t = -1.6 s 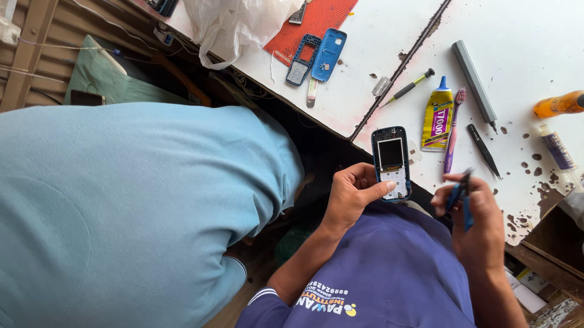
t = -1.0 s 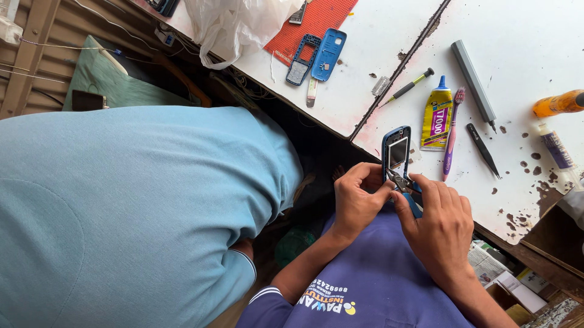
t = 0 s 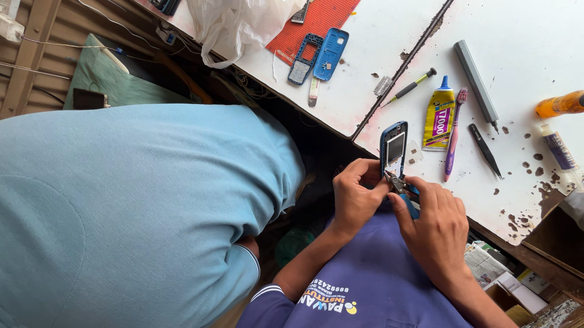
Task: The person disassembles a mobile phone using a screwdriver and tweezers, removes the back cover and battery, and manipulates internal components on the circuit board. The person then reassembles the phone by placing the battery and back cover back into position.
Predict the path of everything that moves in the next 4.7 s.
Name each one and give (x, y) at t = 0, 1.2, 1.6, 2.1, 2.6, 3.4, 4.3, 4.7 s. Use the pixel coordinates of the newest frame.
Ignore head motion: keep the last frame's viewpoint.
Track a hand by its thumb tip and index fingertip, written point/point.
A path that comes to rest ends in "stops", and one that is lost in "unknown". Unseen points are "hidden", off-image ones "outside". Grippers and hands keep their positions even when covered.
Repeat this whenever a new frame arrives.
blue keypad phone without covers: (393, 157) (406, 169) (411, 172) (411, 173) (409, 173) (408, 175) (410, 177) (410, 179)
blue-handled cutting pliers: (407, 194) (495, 191) stops
left hand: (391, 174)/(385, 168) (402, 191)/(401, 178) (407, 193)/(404, 179) (406, 195)/(404, 181) (405, 195)/(403, 182) (404, 198)/(401, 185) stops
right hand: (392, 198)/(409, 179) (427, 196)/(424, 176) (420, 189)/(414, 179) (419, 190)/(414, 180) (419, 189)/(413, 177) (418, 191)/(413, 179) (419, 193)/(414, 181) (418, 196)/(414, 184)

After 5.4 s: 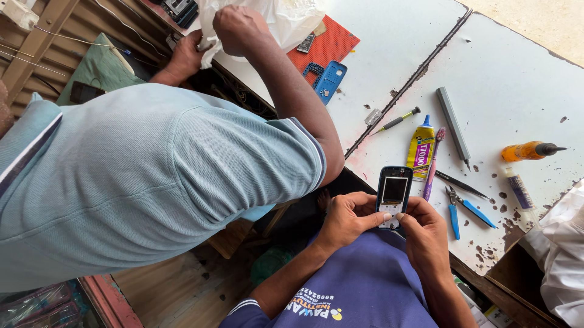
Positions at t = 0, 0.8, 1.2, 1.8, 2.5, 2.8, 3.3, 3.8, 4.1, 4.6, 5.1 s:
blue keypad phone without covers: (393, 198) (405, 203) (408, 205) (408, 206) (412, 205) (410, 201) (415, 200) stops
left hand: (388, 217)/(386, 206) (398, 222)/(397, 210) (400, 223)/(401, 210) (401, 223)/(403, 211) (405, 222)/(406, 211) (402, 220)/(404, 210) (404, 222)/(407, 210) (399, 232)/(408, 204) (396, 231)/(405, 202) stops
right hand: (400, 215)/(396, 203) (411, 221)/(408, 210) (411, 222)/(409, 210) (413, 223)/(410, 212) (416, 222)/(413, 210) (413, 224)/(412, 208) (414, 225)/(417, 205) (417, 225)/(423, 203) (414, 225)/(419, 201) stops

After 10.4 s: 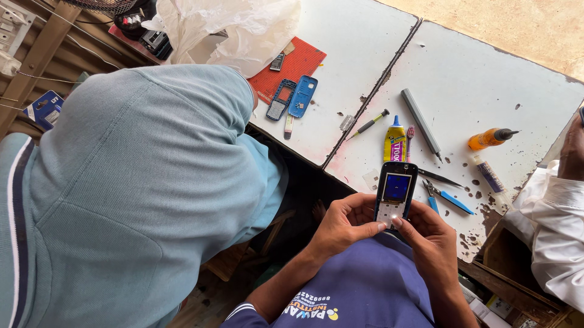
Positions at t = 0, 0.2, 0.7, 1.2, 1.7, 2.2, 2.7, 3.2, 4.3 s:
blue keypad phone without covers: (395, 196) (395, 196) (396, 196) (396, 195) (392, 197) (398, 196) (400, 197) (375, 198) (365, 203)
left hand: (381, 228)/(386, 202) (382, 228)/(386, 202) (382, 228)/(387, 202) (382, 226)/(387, 201) (380, 227)/(384, 201) (386, 228)/(390, 201) (389, 230)/(393, 203) (380, 211)/(357, 167) (357, 199)/(368, 177)
right hand: (398, 221)/(400, 201) (398, 222)/(400, 201) (398, 222)/(400, 201) (398, 221)/(400, 200) (396, 221)/(399, 200) (403, 222)/(405, 200) (406, 223)/(407, 201) (382, 227)/(389, 201) (376, 214)/(376, 204)

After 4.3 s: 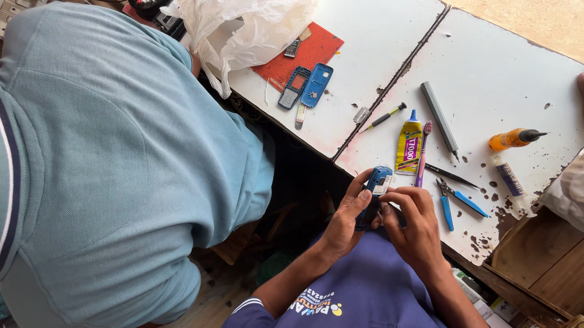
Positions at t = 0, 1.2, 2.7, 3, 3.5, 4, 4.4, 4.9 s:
blue keypad phone without covers: (373, 196) (345, 182) (359, 190) (348, 179) (357, 171) (358, 171) (362, 174) (363, 177)
black tweezers: (452, 176) (452, 176) (452, 176) (440, 160) (439, 184) (411, 207) (420, 198) (418, 203)
flat black phone battery: hidden (398, 191) (384, 158) stops
left hand: (366, 192)/(377, 170) (328, 171)/(346, 153) (361, 204)/(358, 191) (352, 196)/(349, 182) (358, 189)/(357, 170) (360, 190)/(359, 170) (357, 191)/(360, 172) (361, 195)/(364, 176)
right hand: (384, 207)/(385, 197) (405, 189)/(407, 178) (384, 206)/(375, 200) (455, 167)/(448, 151) (426, 199)/(434, 182) (398, 211)/(409, 199) (404, 206)/(417, 194) (401, 203)/(415, 192)

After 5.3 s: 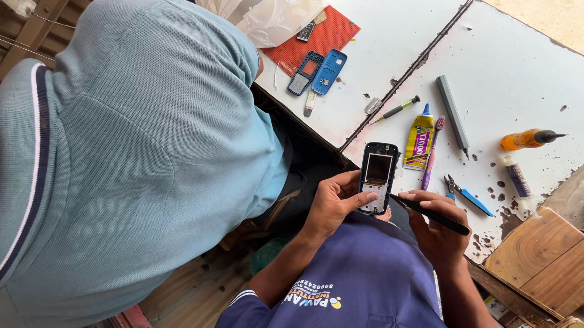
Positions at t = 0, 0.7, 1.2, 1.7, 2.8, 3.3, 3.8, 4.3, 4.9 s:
blue keypad phone without covers: (377, 179) (378, 177) (385, 179) (379, 167) (383, 195) (381, 190) (388, 191) stops
black tweezers: (432, 215) (455, 205) (438, 202) (479, 202) (466, 244) (450, 241) (454, 240) (464, 248) (495, 226)
left hand: (374, 197)/(378, 176) (374, 197)/(378, 176) (378, 198)/(380, 172) (373, 182)/(376, 164) (408, 223)/(383, 174) (409, 218)/(380, 169) (408, 223)/(384, 172) (399, 214)/(379, 166) (405, 212)/(386, 170)
right hand: (410, 211)/(427, 203) (429, 200)/(452, 194) (420, 193)/(438, 189) (447, 195)/(473, 191) (427, 230)/(464, 229) (422, 227)/(456, 230) (421, 227)/(456, 228) (437, 233)/(474, 238) (464, 223)/(465, 212)

